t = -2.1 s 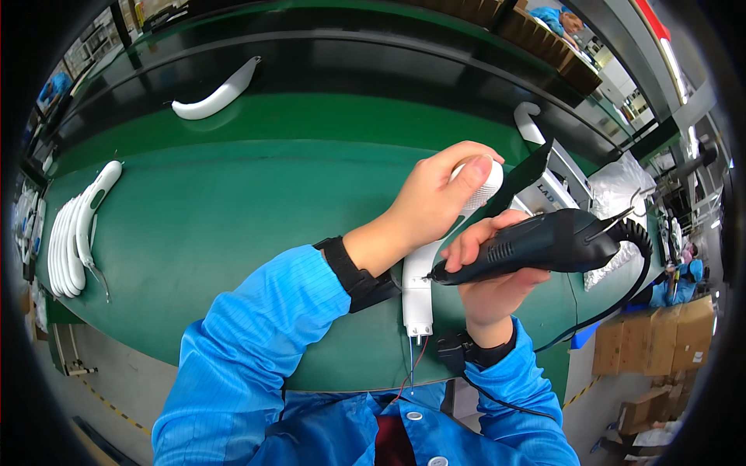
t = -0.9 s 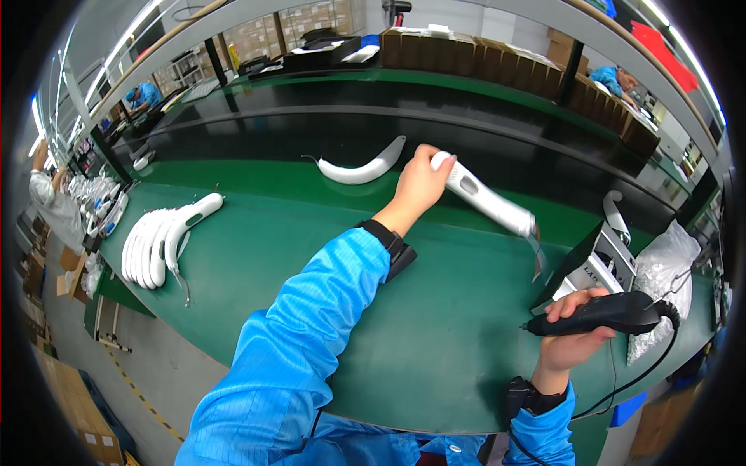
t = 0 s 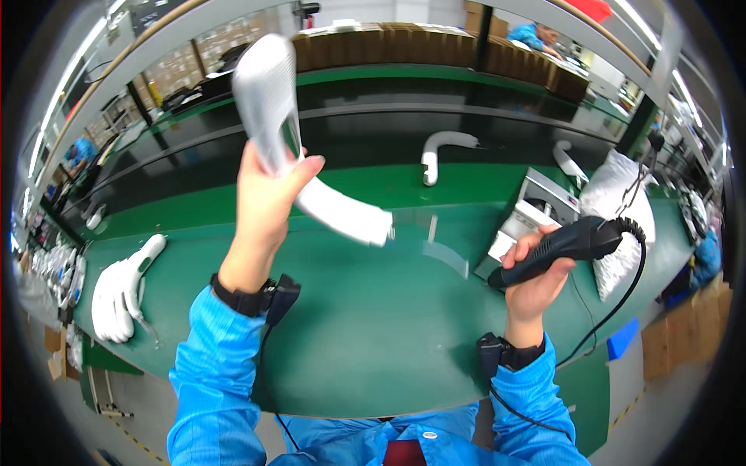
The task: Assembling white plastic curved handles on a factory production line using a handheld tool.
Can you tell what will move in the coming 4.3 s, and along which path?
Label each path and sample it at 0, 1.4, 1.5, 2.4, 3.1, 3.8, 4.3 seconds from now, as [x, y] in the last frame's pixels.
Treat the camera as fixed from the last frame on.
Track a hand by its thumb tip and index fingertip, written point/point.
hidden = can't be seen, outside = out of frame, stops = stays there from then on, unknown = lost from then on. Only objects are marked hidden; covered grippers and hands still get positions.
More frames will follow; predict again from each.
black electric screwdriver: [557, 249] [501, 281] [500, 282] [588, 229] [494, 282] [501, 279] [531, 257]
white curved plastic handle: [297, 181] [418, 302] [417, 302] [425, 299] [416, 306] [416, 306] [334, 151]
left hand: [315, 164]/[299, 147] [483, 241]/[477, 229] [482, 240]/[476, 228] [484, 244]/[476, 225] [481, 239]/[473, 224] [478, 239]/[469, 229] [312, 164]/[300, 165]
right hand: [578, 268]/[544, 224] [519, 311]/[472, 269] [512, 311]/[468, 270] [611, 242]/[580, 205] [518, 310]/[466, 266] [519, 307]/[477, 262] [556, 276]/[520, 233]

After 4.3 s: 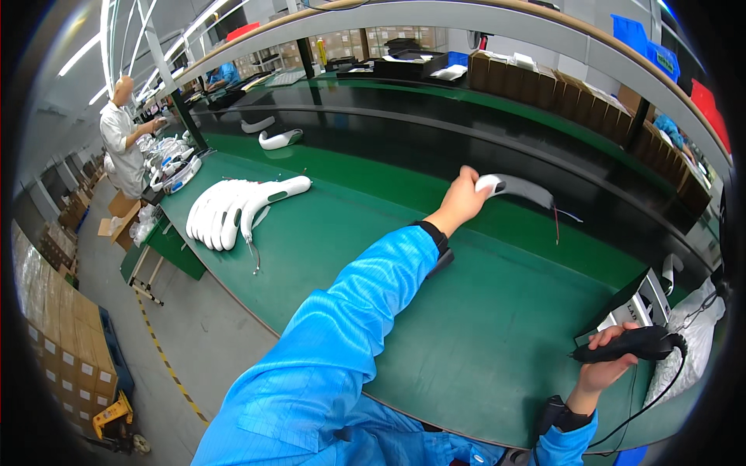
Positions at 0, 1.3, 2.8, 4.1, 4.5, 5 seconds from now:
black electric screwdriver: [627, 345] [645, 343] [605, 348] [607, 349] [596, 344] [629, 374]
white curved plastic handle: [513, 186] [655, 260] stops
white curved plastic handle: [261, 198] [498, 282] [533, 357] [528, 364] [526, 364] [537, 332]
left hand: [491, 189]/[477, 184] [533, 249]/[535, 212] [602, 312]/[601, 301] [603, 311]/[601, 296] [601, 308]/[598, 296] [580, 272]/[570, 257]
right hand: [637, 366]/[627, 323] [655, 352]/[646, 320] [606, 369]/[583, 332] [621, 371]/[595, 328] [600, 366]/[574, 329] [638, 396]/[632, 342]

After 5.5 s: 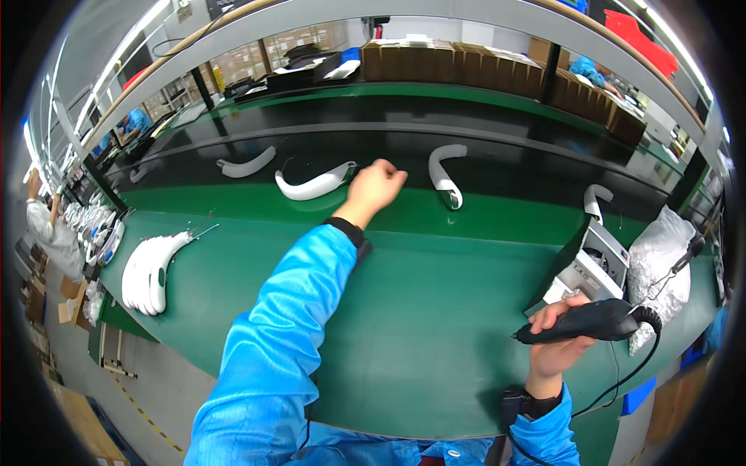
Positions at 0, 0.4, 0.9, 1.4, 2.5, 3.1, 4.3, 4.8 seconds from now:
black electric screwdriver: [580, 323] [573, 321] [610, 313] [654, 285] [627, 280] [552, 326] [644, 284] [586, 306]
white curved plastic handle: [312, 188] [358, 147] [543, 330] [552, 334] [483, 330] [465, 334] [478, 339] [470, 339]
left hand: [400, 177]/[388, 174] [355, 166]/[345, 158] [441, 279]/[454, 222] [501, 282]/[506, 236] [529, 273]/[524, 259] [536, 278]/[532, 261] [536, 291]/[534, 273] [529, 279]/[528, 263]
right hand: [597, 347]/[570, 297] [582, 337]/[550, 298] [611, 333]/[589, 290] [668, 296]/[643, 260] [644, 292]/[615, 264] [568, 353]/[526, 308] [660, 303]/[634, 259] [604, 323]/[569, 287]

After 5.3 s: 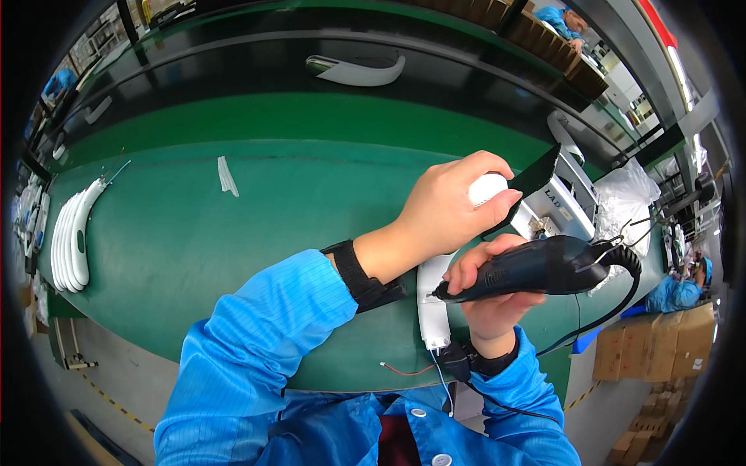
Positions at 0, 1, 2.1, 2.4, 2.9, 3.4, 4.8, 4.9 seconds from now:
black electric screwdriver: [527, 269] [578, 266] [546, 263] [546, 256] [573, 238] [623, 223] [527, 255] [534, 254]
white curved plastic handle: [432, 271] [471, 245] [593, 139] stops
white curved plastic handle: [359, 75] [359, 75] [359, 75] [483, 84] [455, 153] [469, 292] [512, 269] [528, 272]
left hand: [513, 200]/[506, 178] [530, 185]/[524, 153] [454, 102]/[457, 80] [416, 102]/[414, 84] [415, 37]/[426, 25] [432, 180]/[428, 137] [527, 189]/[513, 182] [528, 189]/[515, 181]
right hand: [551, 304]/[487, 243] [578, 306]/[519, 218] [543, 288]/[513, 227] [544, 284]/[514, 226] [567, 253]/[558, 205] [636, 233]/[613, 197] [539, 283]/[483, 236] [548, 284]/[492, 234]

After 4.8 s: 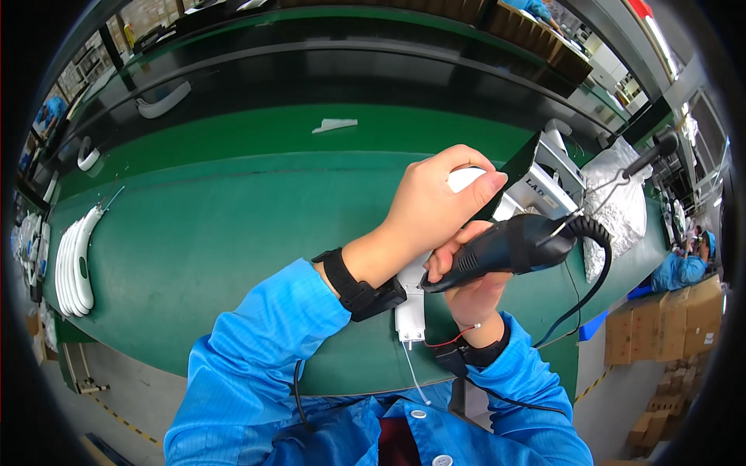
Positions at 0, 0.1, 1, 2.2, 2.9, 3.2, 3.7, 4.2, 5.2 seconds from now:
black electric screwdriver: [504, 249] [510, 248] [560, 230] [576, 252] [548, 237] [546, 233] [561, 216] [613, 204] [518, 252]
white curved plastic handle: [413, 274] [424, 273] [436, 259] [362, 182] [495, 93] stops
white curved plastic handle: [164, 104] [164, 104] [164, 104] [164, 104] [164, 104] [271, 46] [398, 57] [441, 255] [422, 273]
left hand: [499, 180]/[487, 174] [501, 180]/[489, 173] [487, 166]/[495, 165] [397, 108]/[381, 95] [258, 66]/[247, 69] [246, 67]/[223, 56] [352, 41]/[337, 21] [500, 189]/[492, 178] [504, 187]/[496, 189]
right hand: [516, 278]/[459, 234] [526, 279]/[466, 231] [583, 249]/[534, 205] [608, 281]/[569, 216] [572, 259]/[532, 216] [566, 257]/[525, 214] [576, 235]/[553, 182] [649, 228]/[597, 177] [566, 290]/[478, 235]

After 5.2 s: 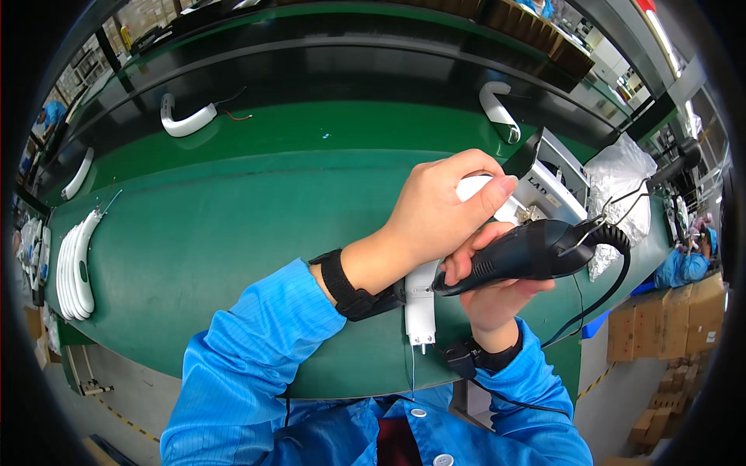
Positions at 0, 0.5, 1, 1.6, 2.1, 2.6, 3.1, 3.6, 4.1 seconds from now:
black electric screwdriver: [519, 255] [564, 265] [603, 200] [514, 264] [494, 259] [573, 259] [556, 254] [615, 234] [579, 221]
white curved plastic handle: [421, 275] [421, 269] [427, 268] [413, 272] [403, 273] [436, 83] [496, 65] stops
white curved plastic handle: [179, 125] [179, 125] [179, 125] [179, 125] [179, 125] [179, 125] [306, 109] [363, 135] [459, 264]
left hand: [504, 188]/[496, 189] [499, 186]/[492, 181] [499, 185]/[490, 180] [499, 182]/[490, 181] [494, 181]/[482, 179] [389, 78]/[362, 76] [294, 83]/[270, 72] [361, 32]/[338, 17] [495, 195]/[488, 174]
right hand: [568, 294]/[478, 237] [614, 311]/[544, 234] [644, 226]/[585, 178] [568, 308]/[473, 241] [547, 297]/[450, 241] [611, 299]/[558, 227] [591, 289]/[529, 227] [648, 275]/[602, 200] [619, 243]/[555, 197]

